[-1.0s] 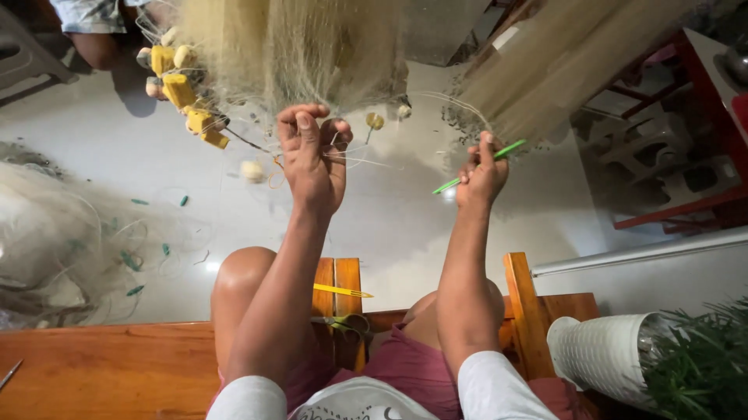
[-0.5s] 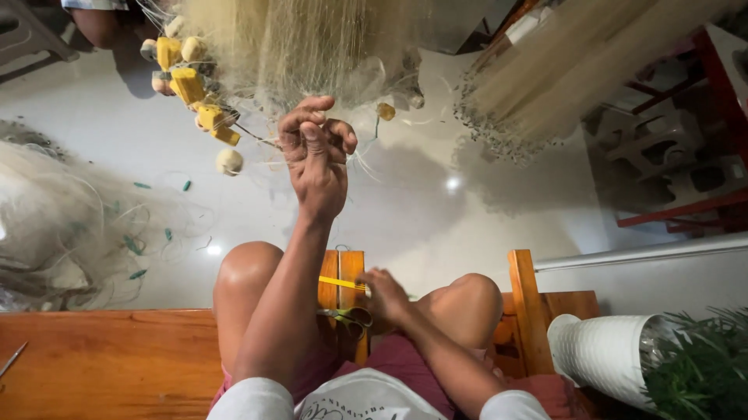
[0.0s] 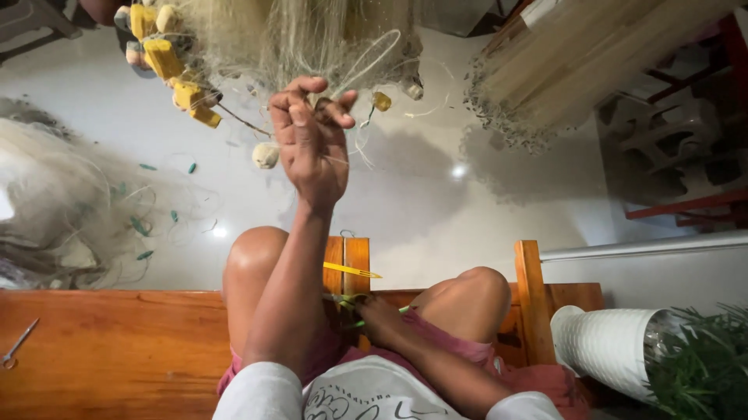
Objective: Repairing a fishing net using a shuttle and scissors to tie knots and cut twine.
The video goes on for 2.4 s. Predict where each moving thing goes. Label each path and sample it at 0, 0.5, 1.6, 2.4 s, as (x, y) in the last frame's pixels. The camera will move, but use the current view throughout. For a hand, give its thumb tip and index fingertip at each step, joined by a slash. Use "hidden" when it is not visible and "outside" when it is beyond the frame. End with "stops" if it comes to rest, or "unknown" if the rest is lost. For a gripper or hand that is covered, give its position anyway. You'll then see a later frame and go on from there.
green netting shuttle: (397, 312) (401, 305) (436, 154) (472, 138)
green-handled scissors: (346, 303) (343, 301) (401, 119) (435, 125)
left hand: (299, 111)/(307, 109) (339, 100)/(323, 111) (336, 99)/(313, 107) (355, 107)/(328, 111)
right hand: (365, 328)/(353, 307) (355, 310)/(355, 302) (411, 131)/(425, 91) (433, 123)/(459, 78)

